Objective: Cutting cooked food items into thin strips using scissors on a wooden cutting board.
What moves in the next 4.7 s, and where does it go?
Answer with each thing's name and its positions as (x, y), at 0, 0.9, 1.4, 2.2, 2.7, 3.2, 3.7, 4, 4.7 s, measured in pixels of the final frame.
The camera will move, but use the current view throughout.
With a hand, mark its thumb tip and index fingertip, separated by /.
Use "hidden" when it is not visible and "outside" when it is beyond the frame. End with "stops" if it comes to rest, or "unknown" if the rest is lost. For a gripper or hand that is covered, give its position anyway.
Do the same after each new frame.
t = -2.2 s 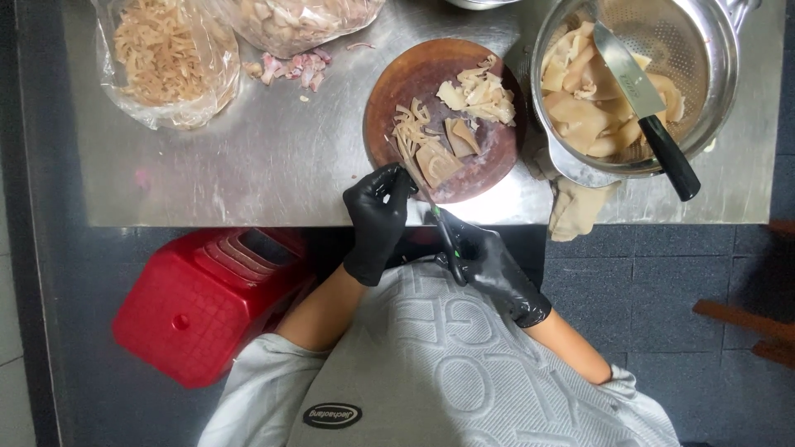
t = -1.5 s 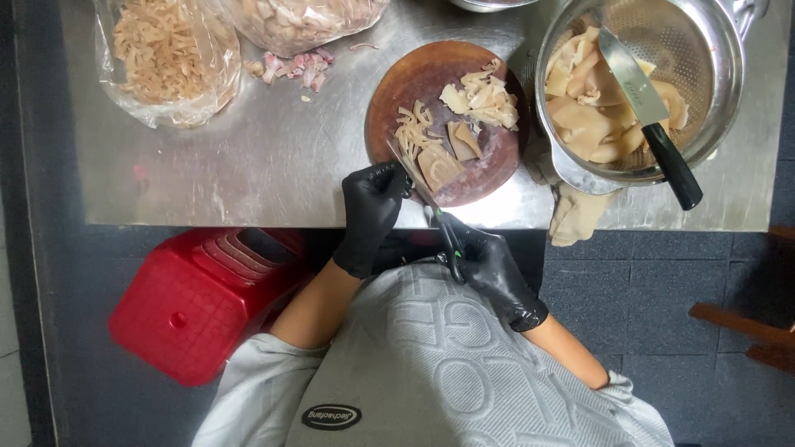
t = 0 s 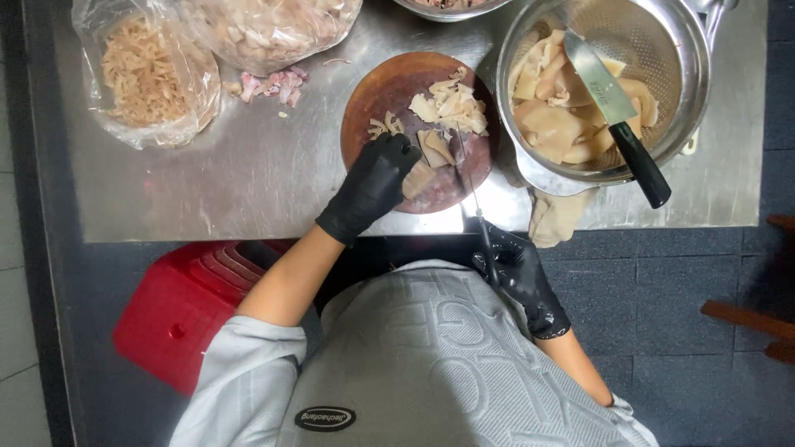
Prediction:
black-handled kitchen scissors: (478, 214) (462, 235) (419, 252) (403, 256) (415, 254) (413, 241) (412, 233) stops
large folded piece of cooked skin: (419, 180) (412, 171) (377, 186) (364, 218) (371, 213) (370, 196) (376, 188) (375, 191) (375, 195)
left hand: (416, 169)/(422, 152) (414, 171)/(409, 163) (377, 192)/(370, 179) (376, 218)/(374, 215) (382, 216)/(380, 205) (384, 200)/(380, 189) (383, 188)/(383, 183) (384, 185)/(386, 184) (379, 183)/(381, 186)
right hand: (466, 253)/(469, 227) (450, 286)/(458, 279) (418, 295)/(425, 279) (410, 303)/(405, 261) (418, 303)/(418, 276) (409, 285)/(414, 272) (411, 279)/(412, 269) (413, 274)/(411, 262) (416, 272)/(416, 262)

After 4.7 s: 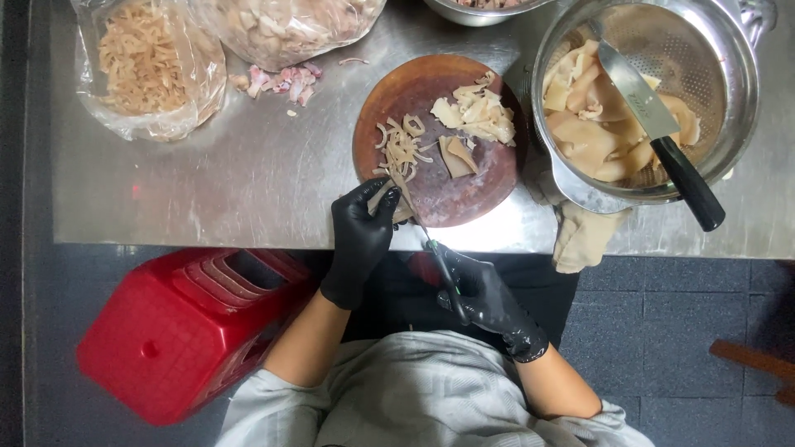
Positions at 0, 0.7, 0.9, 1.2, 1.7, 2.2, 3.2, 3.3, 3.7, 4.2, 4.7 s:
large folded piece of cooked skin: (390, 199) (391, 197) (389, 194) (400, 202) (398, 194) (396, 197) (405, 200) stops
left hand: (395, 185)/(398, 189) (396, 181)/(401, 190) (397, 179)/(400, 185) (411, 189)/(411, 197) (405, 181)/(405, 192) (401, 184)/(405, 194) (417, 182)/(416, 204) (414, 181)/(414, 201) (422, 190)/(421, 198) (411, 186)/(416, 198) (414, 184)/(418, 200)

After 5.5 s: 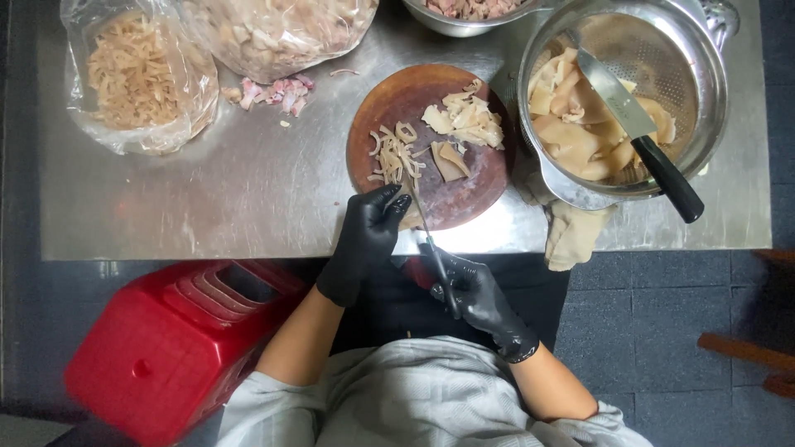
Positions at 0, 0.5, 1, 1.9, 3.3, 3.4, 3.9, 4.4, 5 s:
left hand: (413, 190)/(409, 200) (404, 194)/(411, 201) (398, 184)/(404, 202) (395, 185)/(398, 203) (392, 187)/(397, 200) (396, 189)/(401, 204) (393, 190)/(397, 198) (394, 195)/(402, 200) (405, 199)/(406, 207)
right hand: (419, 282)/(417, 273) (425, 288)/(427, 281) (420, 291)/(430, 289) (418, 287)/(422, 282) (419, 288)/(428, 286) (422, 292)/(433, 291) (422, 293)/(429, 290) (419, 290)/(423, 283) (415, 287)/(417, 277)

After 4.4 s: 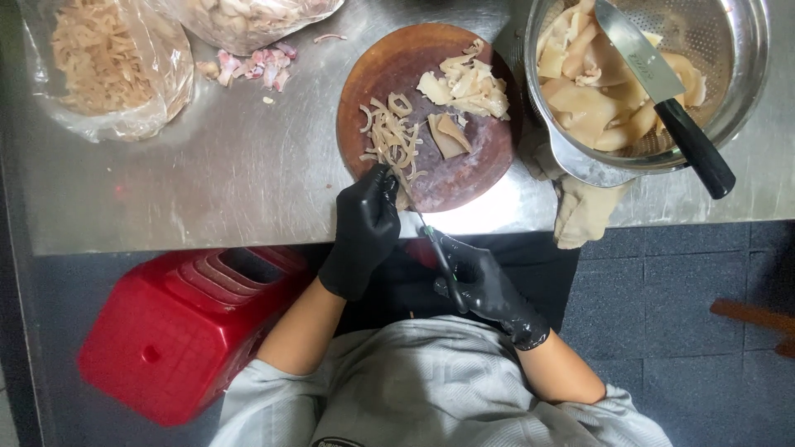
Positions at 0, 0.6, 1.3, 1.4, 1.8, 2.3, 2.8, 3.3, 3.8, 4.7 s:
large folded piece of cooked skin: (399, 194) (403, 190) (380, 185) (380, 184) (387, 183) (382, 180) (387, 181) (382, 176) (386, 186) (388, 189)
left hand: (389, 176)/(398, 181) (401, 180)/(403, 188) (393, 174)/(381, 171) (398, 176)/(386, 172) (406, 178)/(399, 173) (399, 176)/(395, 169) (395, 176)/(396, 170) (386, 174)/(386, 168) (394, 180)/(393, 175) (397, 195)/(394, 182)
right hand: (419, 276)/(423, 269) (415, 274)/(417, 263) (415, 274)/(420, 247) (414, 275)/(420, 250) (418, 272)/(422, 263) (427, 273)/(428, 256) (419, 273)/(433, 268) (422, 270)/(430, 265) (420, 274)/(427, 263) (426, 285)/(425, 253)

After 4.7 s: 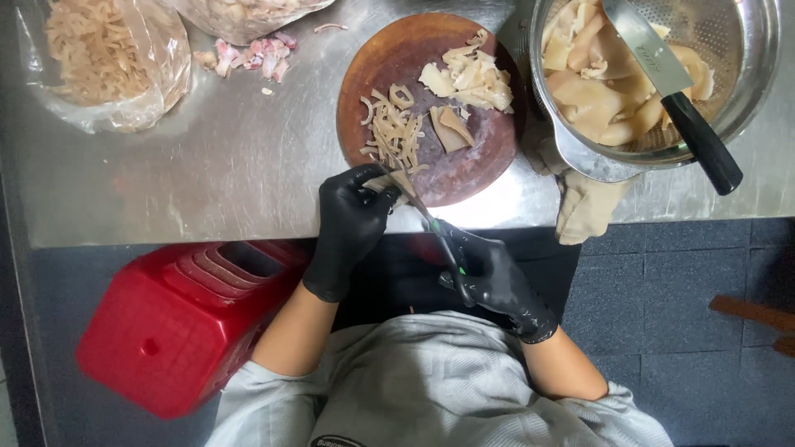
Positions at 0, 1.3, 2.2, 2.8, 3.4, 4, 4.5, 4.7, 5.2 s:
left hand: (398, 189)/(395, 176) (401, 180)/(398, 165) (391, 175)/(382, 161) (401, 176)/(394, 161) (398, 173)/(391, 162) (399, 179)/(392, 166) (393, 175)/(383, 159) stops
right hand: (427, 280)/(425, 248) (426, 271)/(430, 259) (437, 278)/(430, 226) (426, 274)/(428, 243) (421, 271)/(428, 262) (429, 274)/(428, 248) (430, 272)/(429, 243) (433, 277)/(434, 245) (424, 272)/(429, 255)

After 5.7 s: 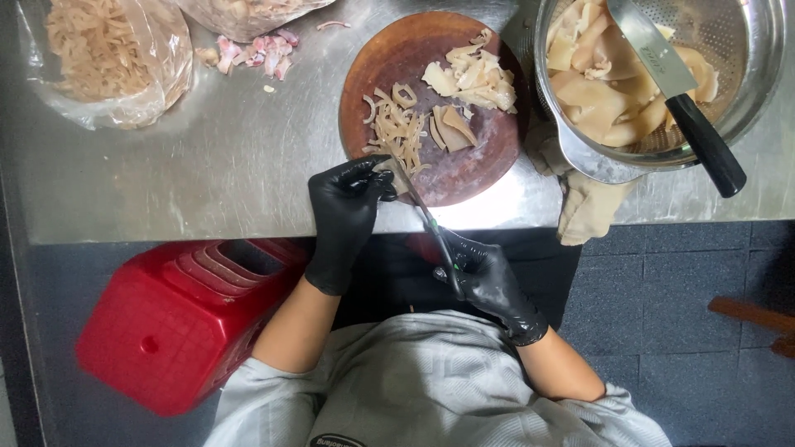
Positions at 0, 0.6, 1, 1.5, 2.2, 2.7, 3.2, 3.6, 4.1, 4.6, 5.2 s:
black-handled kitchen scissors: (430, 221) (435, 233) (428, 235) (429, 233) (430, 229) (435, 235) (434, 233) (432, 231) (433, 229) (444, 232) (438, 229)
large folded piece of cooked skin: (393, 173) (385, 185) (394, 189) (394, 185) (395, 179) (399, 180) (401, 183) (400, 182) (399, 172) (399, 171) (408, 179)
left hand: (391, 174)/(381, 158) (383, 186)/(368, 167) (401, 193)/(389, 179) (400, 190)/(390, 175) (399, 186)/(387, 168) (398, 182)/(389, 166) (405, 185)/(394, 171) (403, 186)/(393, 172) (394, 175)/(389, 165) (393, 172)/(389, 164) (402, 180)/(403, 178)
right hand: (427, 273)/(429, 258) (428, 272)/(430, 253) (427, 286)/(422, 258) (429, 287)/(423, 244) (427, 278)/(425, 252) (433, 279)/(432, 256) (425, 279)/(429, 264) (425, 279)/(431, 269) (440, 281)/(438, 256) (445, 279)/(441, 244) (437, 278)/(434, 244)

